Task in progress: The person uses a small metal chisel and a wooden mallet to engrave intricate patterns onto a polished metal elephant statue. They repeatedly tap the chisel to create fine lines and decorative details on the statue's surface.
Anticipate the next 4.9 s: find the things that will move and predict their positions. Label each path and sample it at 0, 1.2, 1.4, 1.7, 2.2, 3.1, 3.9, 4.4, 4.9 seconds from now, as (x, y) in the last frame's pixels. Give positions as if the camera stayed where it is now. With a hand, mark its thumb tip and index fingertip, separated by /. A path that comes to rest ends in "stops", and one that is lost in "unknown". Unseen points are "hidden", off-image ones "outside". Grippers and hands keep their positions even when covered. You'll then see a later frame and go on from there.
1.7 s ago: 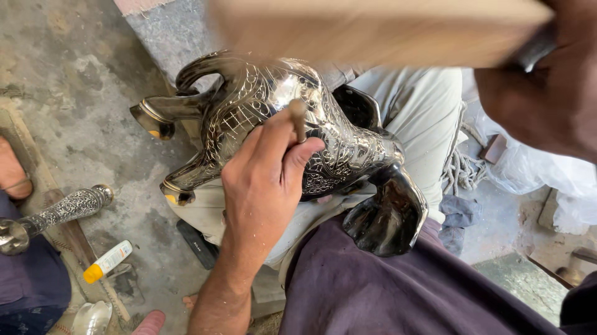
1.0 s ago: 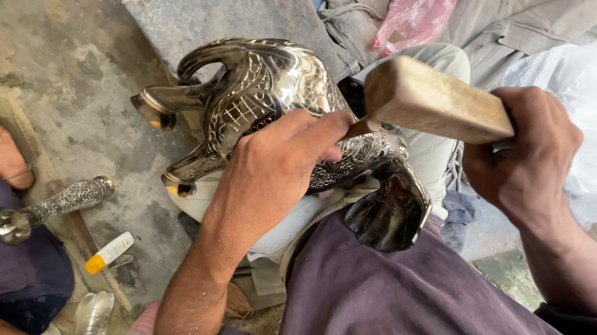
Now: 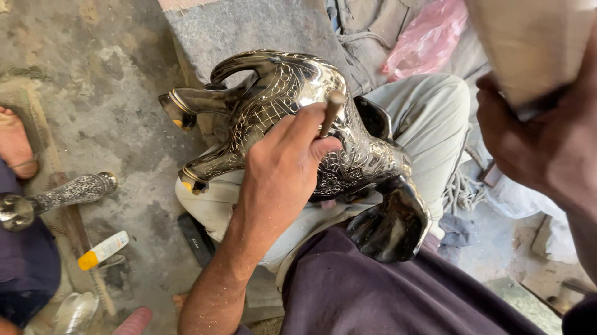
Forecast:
small chisel: (330, 114) (261, 165) (272, 154) (291, 137) (328, 103) (273, 132) (359, 103) (340, 110) (336, 102)
wooden mallet stick: (532, 56) (349, 65) (319, 138) (308, 144) (440, 45) (400, 36) (527, 30) (439, 66) (499, 31)
left hand: (339, 143)/(329, 112) (294, 146)/(269, 154) (296, 148)/(273, 155) (298, 141)/(282, 145) (332, 133)/(324, 97) (300, 135)/(280, 139) (320, 124)/(336, 103) (322, 127)/(328, 105) (312, 126)/(321, 107)
right hand: (493, 94)/(493, 69) (425, 60)/(387, 19) (418, 64)/(381, 21) (466, 55)/(440, 16) (500, 52)/(489, 20) (474, 27)/outside (478, 92)/(497, 70) (503, 86)/(499, 53) (476, 77)/(469, 44)

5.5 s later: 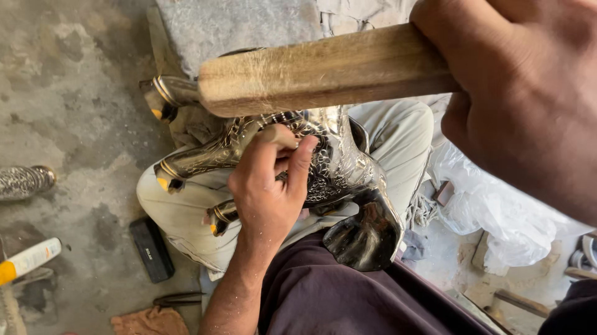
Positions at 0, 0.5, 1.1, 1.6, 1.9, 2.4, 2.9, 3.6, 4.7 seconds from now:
small chisel: (284, 140) (300, 137) (285, 156) (302, 138) (350, 127) (393, 156) (396, 165) (360, 114) (403, 136)
wooden mallet stick: (373, 67) (455, 84) (389, 61) (399, 75) (470, 120) (422, 188) (425, 195) (401, 143) (454, 154)
left hand: (312, 139)/(298, 143) (327, 143)/(306, 129) (315, 150)/(292, 147) (326, 146)/(309, 143) (363, 145)/(351, 122) (364, 151)/(384, 148) (370, 156)/(386, 154) (367, 139)/(356, 118) (381, 147)/(392, 137)
right hand: (452, 64)/(432, 32) (449, 76)/(446, 59) (477, 76)/(473, 41) (487, 95)/(491, 71) (482, 127)/(487, 106) (413, 194)/(427, 186) (414, 194)/(429, 187) (409, 150)/(409, 136) (447, 178)/(463, 166)

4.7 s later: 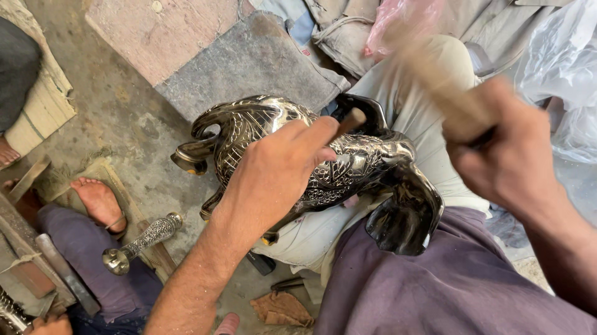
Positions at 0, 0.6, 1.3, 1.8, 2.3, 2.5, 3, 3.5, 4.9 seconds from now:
small chisel: (345, 127) (362, 124) (373, 131) (325, 126) (283, 142) (231, 164) (253, 185) (271, 125) (296, 108)
wooden mallet stick: (452, 98) (480, 124) (507, 103) (518, 78) (381, 92) (389, 90) (277, 76) (430, 45) (481, 63)
left hand: (325, 150)/(331, 134) (338, 144)/(350, 118) (340, 140)/(347, 129) (319, 150)/(320, 120) (300, 151)/(278, 135) (267, 152)/(246, 149) (280, 162)/(254, 168) (299, 141)/(277, 129) (309, 133)/(288, 112)
right hand: (456, 130)/(469, 108) (461, 159)/(481, 138) (448, 154)/(458, 140) (455, 107)/(467, 88) (439, 98)/(428, 65) (424, 98)/(415, 71) (407, 98)/(386, 57) (469, 76)/(440, 36) (440, 86)/(440, 64)

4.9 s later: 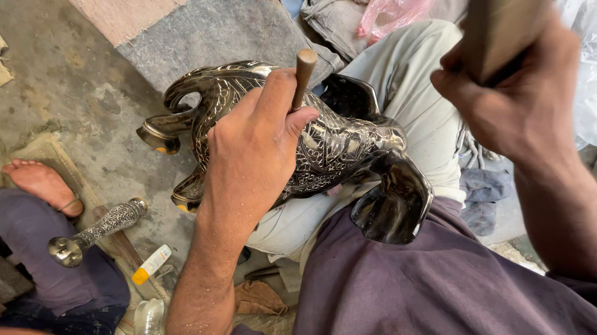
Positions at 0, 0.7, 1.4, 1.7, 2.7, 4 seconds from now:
small chisel: (302, 81) (312, 81) (321, 81) (324, 84) (185, 166) (236, 129)
wooden mallet stick: (499, 42) (246, 82) (529, 33) (490, 35) (436, 79) (323, 35)
left hand: (315, 111)/(294, 85) (290, 133)/(270, 140) (319, 118)/(314, 76) (317, 116)/(313, 79) (212, 158)/(191, 155) (258, 135)/(229, 121)
right hand: (452, 66)/(456, 41) (430, 36)/outside (466, 69)/(500, 47) (441, 72)/(469, 45) (414, 105)/(427, 91) outside

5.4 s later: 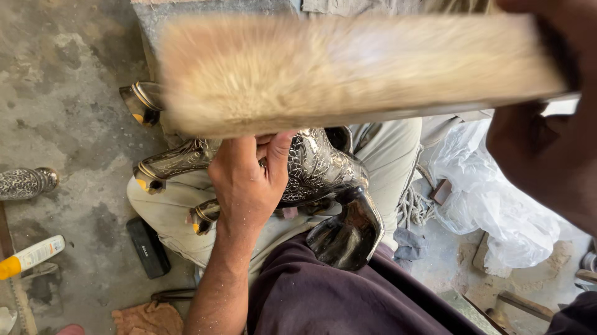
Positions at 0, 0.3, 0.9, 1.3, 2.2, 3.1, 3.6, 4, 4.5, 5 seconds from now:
engraved metal elephant statue: (294, 158) (294, 158) (294, 158) (294, 158) (294, 158) (294, 158) (294, 158) (294, 158) (279, 126) (267, 126)
small chisel: hidden (280, 116) hidden hidden hidden (341, 105) (306, 110) (192, 175) (187, 188) (190, 183)
wooden mallet stick: (392, 67) (395, 52) (377, 95) (381, 104) (446, 59) (518, 40) (434, 70) (448, 102) (380, 182) (395, 172)
left hand: (288, 132)/(270, 125) (301, 127)/(282, 116) (292, 135)/(275, 131) (294, 136)/(278, 133) (318, 118)/(302, 103) (332, 123)/(341, 100) (325, 124)/(313, 104) (225, 164)/(205, 164) (202, 188)/(192, 183) (209, 189)/(198, 185)
right hand: (509, 86)/(495, 28) (487, 74)/(469, 19) (444, 55)/(439, 24) (410, 77)/(402, 62) (475, 52)/(469, 30) (496, 87)/(522, 54) (461, 85)/(477, 55) (414, 150)/(432, 137) (384, 180)/(370, 179) (378, 206)/(380, 195)

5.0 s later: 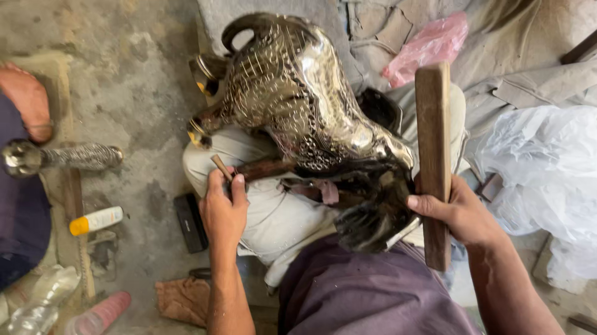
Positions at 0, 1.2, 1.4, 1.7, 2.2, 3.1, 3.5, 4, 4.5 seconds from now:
engraved metal elephant statue: (298, 116) (316, 131) stops
small chisel: (224, 170) (287, 171) (299, 156) (319, 130) (400, 154) (343, 126) (331, 138) (329, 138) (392, 153)
wooden mallet stick: (434, 167) (434, 83) (427, 100) (455, 89) (485, 160) (464, 102) (494, 107) (469, 69) (458, 152)
left hand: (240, 177)/(231, 173) (313, 158)/(289, 158) (310, 154)/(294, 145) (337, 144)/(325, 124) (369, 148)/(396, 143) (352, 146)/(352, 126) (348, 148)/(338, 134) (349, 148)/(338, 131) (355, 151)/(389, 139)
right hand: (413, 203)/(416, 193) (447, 88)/(411, 49) (423, 82)/(378, 50) (495, 100)/(488, 56) (449, 176)/(472, 158) (491, 117)/(490, 86) (521, 110)/(512, 75) (488, 107)/(489, 84) (467, 159)/(479, 141)

